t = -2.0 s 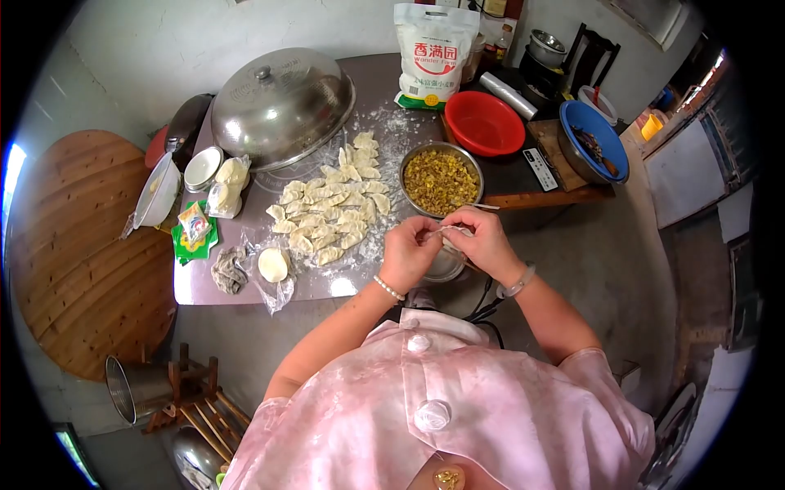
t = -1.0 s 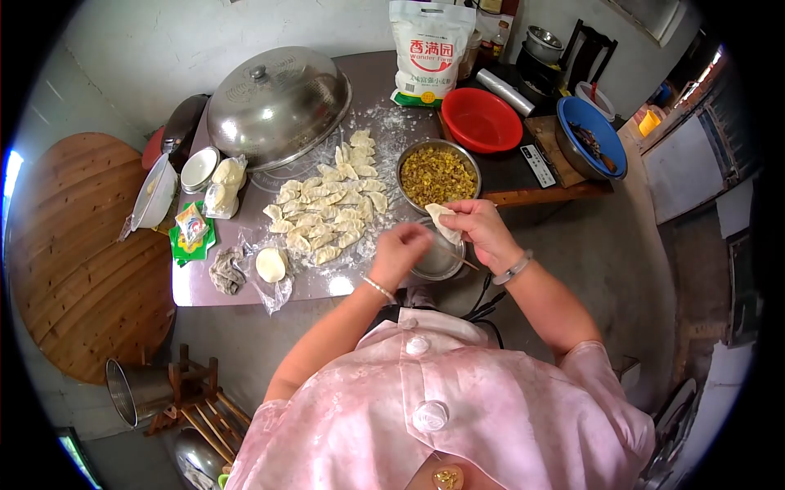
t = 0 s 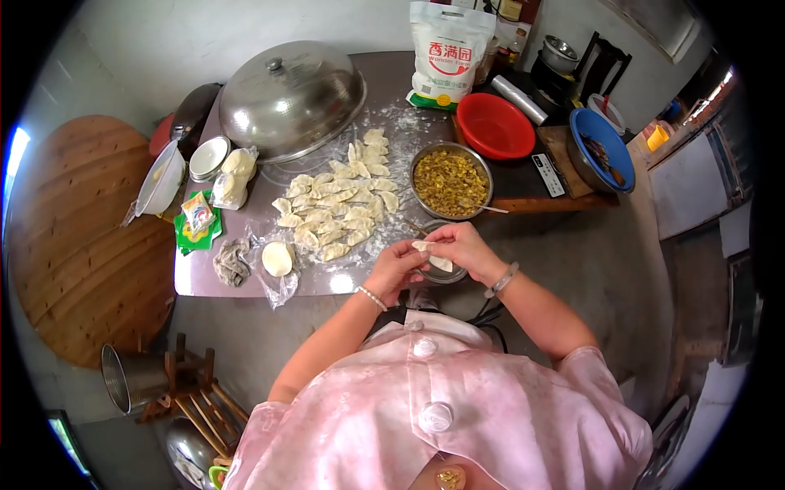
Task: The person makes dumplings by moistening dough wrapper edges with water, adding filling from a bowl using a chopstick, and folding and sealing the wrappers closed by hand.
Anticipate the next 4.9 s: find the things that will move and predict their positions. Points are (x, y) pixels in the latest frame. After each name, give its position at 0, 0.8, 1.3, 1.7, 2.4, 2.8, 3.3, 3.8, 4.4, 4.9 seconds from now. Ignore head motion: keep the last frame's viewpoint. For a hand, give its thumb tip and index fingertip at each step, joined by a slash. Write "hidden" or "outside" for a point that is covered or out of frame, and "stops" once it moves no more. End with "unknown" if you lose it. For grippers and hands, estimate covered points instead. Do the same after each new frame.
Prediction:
pleated dumpling: (434, 255) (384, 257) (360, 244) (379, 223) (397, 163) stops
round dumpling wrapper: hidden hidden hidden hidden hidden hidden (277, 257) (277, 257) (307, 246) (385, 239)
left hand: (425, 253)/(426, 247) (374, 261)/(377, 252) (365, 242)/(363, 237) (376, 215)/(375, 212) (364, 236)/(367, 238) (313, 280)/(315, 280) (278, 269)/(279, 272) (275, 267)/(276, 270) (291, 244)/(294, 243) (365, 238)/(376, 240)
right hand: (428, 247)/(425, 245) (437, 234)/(435, 235) (462, 227)/(458, 229) (472, 225)/(468, 226) (497, 230)/(493, 231) (497, 239)/(500, 242) (495, 242)/(495, 247) (508, 235)/(506, 238) (463, 236)/(461, 223) (402, 243)/(390, 234)

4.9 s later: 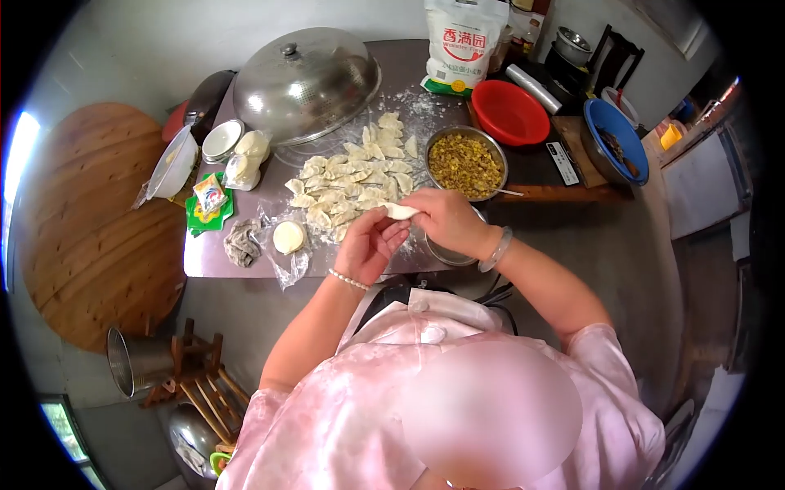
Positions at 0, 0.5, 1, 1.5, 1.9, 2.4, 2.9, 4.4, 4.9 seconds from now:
round dumpling wrapper: (400, 211) (386, 222) (391, 219) (401, 223) (406, 219) (408, 219) (411, 211) (433, 192) (441, 183)
metal spoon: (504, 191) (504, 191) (499, 189) (498, 182) (494, 191) (491, 188) (486, 187) (488, 185) (495, 177)
left hand: (379, 210)/(390, 212) (364, 206)/(395, 197) (369, 207)/(388, 192) (376, 208)/(400, 197) (377, 201)/(406, 194) (378, 200)/(409, 195) (383, 193)/(415, 188) (410, 173)/(434, 171) (419, 164)/(442, 162)
right hand: (417, 215)/(405, 205) (396, 245)/(396, 235) (507, 202)/(507, 199) (506, 179)/(507, 175) (505, 192)/(513, 195) (499, 186)/(501, 191) (497, 185)/(502, 189) (499, 185)/(498, 190) (507, 178)/(504, 183)

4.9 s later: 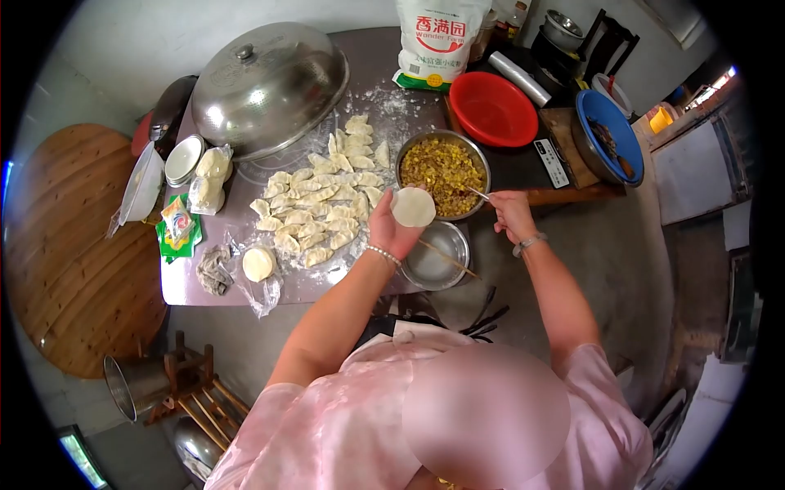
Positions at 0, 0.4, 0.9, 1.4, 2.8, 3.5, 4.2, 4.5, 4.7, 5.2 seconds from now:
round dumpling wrapper: (413, 207) (428, 184) (430, 185) (425, 186) (376, 224) (408, 228) (424, 229) (420, 226) (415, 221) (413, 221)
metal spoon: (476, 192) (461, 188) (463, 186) (468, 183) (484, 202) stops
wooden chopstick: (442, 254) (442, 254) (442, 254) (442, 254) (457, 254) (474, 242) (474, 240) (468, 240) (468, 244) (462, 253)
left hand: (387, 188)/(413, 183) (407, 165)/(429, 158) (410, 168)/(431, 160) (404, 171)/(423, 163) (355, 209)/(374, 197) (386, 214)/(409, 203) (402, 213)/(428, 205) (399, 210)/(424, 201) (390, 207)/(420, 196) (388, 206)/(417, 196)
right hand: (490, 196)/(486, 200) (476, 197)/(475, 200) (478, 196)/(478, 196) (484, 188)/(478, 194) (481, 253)/(472, 252) (501, 260)/(492, 249) (488, 252)/(479, 240) (489, 255)/(480, 244) (489, 258)/(481, 247) (491, 268)/(482, 256)

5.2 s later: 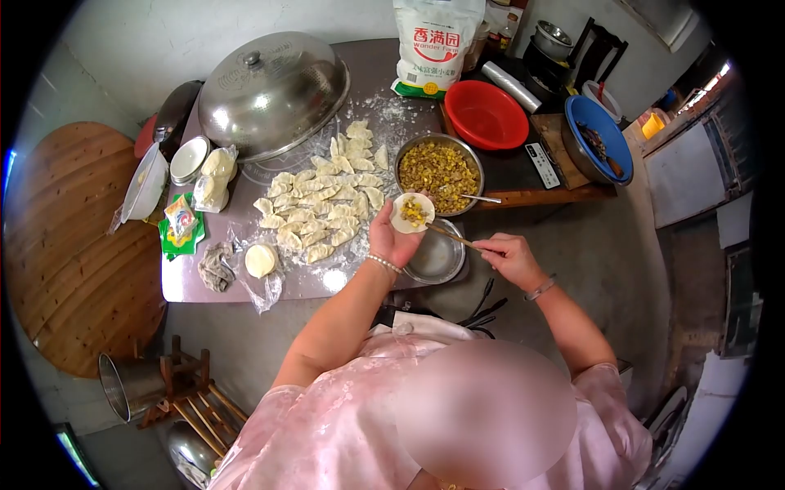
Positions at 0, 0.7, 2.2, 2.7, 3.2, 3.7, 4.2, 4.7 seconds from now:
round dumpling wrapper: (412, 213) (402, 217) hidden (405, 211) (394, 212) (402, 221) (421, 231) (428, 246)
wooden chopstick: (459, 239) (452, 250) (426, 236) (441, 236) (461, 232) (445, 254) (409, 231) (409, 231)
right hand: (486, 255)/(478, 244) (474, 257)/(468, 255) (455, 249)/(447, 240) (470, 249)/(462, 240) (474, 241)/(469, 236) (445, 248)/(442, 244) (459, 235)/(450, 229) (454, 250)/(451, 245)

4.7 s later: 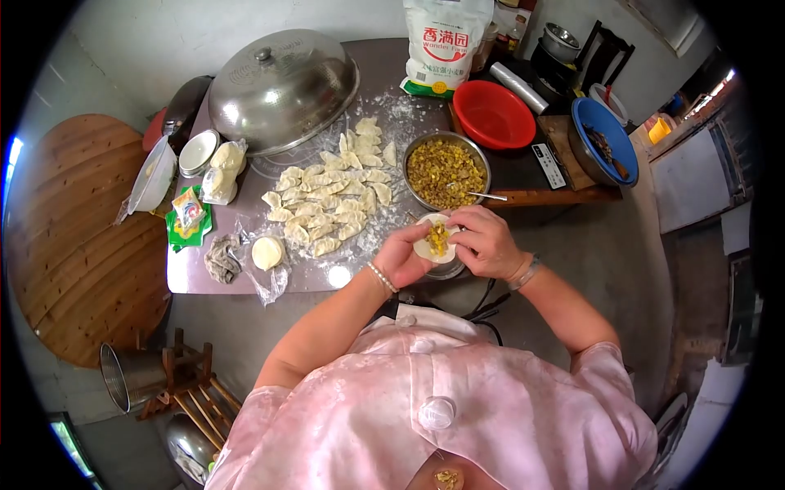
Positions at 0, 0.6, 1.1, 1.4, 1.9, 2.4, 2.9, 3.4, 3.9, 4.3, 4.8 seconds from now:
left hand: (425, 219)/(447, 214) (436, 247)/(450, 228) (449, 262)/(459, 239) (446, 254)/(459, 242) (452, 250)/(452, 230) (432, 232)/(436, 226) (437, 238)/(438, 223) (438, 240)/(439, 234) (442, 243)/(440, 232) (443, 249)/(440, 235) (437, 244)/(436, 238)
right hand: (461, 243)/(457, 239) (456, 238)/(459, 236) (456, 237)/(461, 237) (453, 240)/(452, 233) (454, 238)/(458, 235) (454, 244)/(456, 219) (454, 242)/(456, 237) (449, 241)/(449, 239) (449, 241)/(447, 240) (456, 237)/(457, 233) (450, 245)/(451, 238)

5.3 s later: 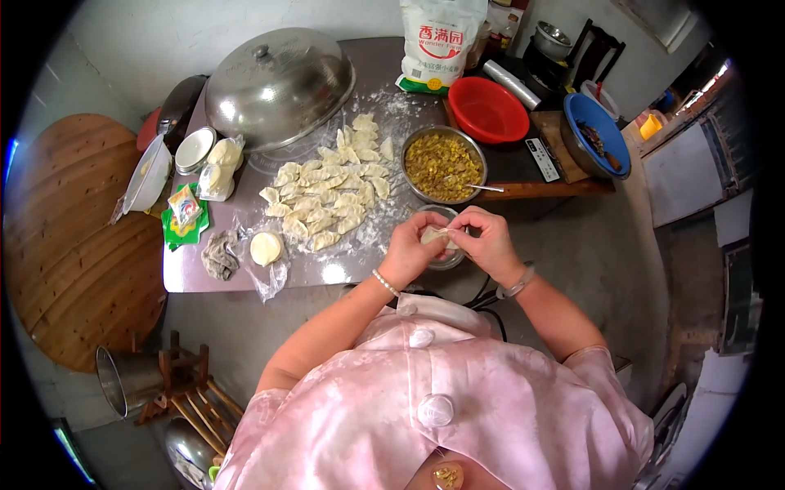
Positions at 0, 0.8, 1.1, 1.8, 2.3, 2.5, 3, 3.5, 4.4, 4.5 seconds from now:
round dumpling wrapper: (437, 236) (444, 231) (443, 232) (434, 236) (439, 234) (436, 230) (434, 235) (435, 234) (414, 220) (412, 223)
left hand: (448, 238)/(445, 224) (430, 241)/(430, 227) (431, 233)/(430, 225) (430, 238)/(430, 236) (433, 241)/(435, 229) (429, 235)/(428, 224) (429, 237)/(426, 235) (425, 238)/(426, 235) (429, 244)/(430, 243) (426, 248)/(426, 244)
right hand: (450, 233)/(452, 227) (451, 226)/(449, 223) (448, 228)/(445, 225) (439, 238)/(442, 233) (441, 229)/(440, 219) (438, 228)/(435, 224) (434, 240)/(438, 233) (434, 234)/(432, 230) (417, 216)/(411, 213) (414, 218)/(408, 214)

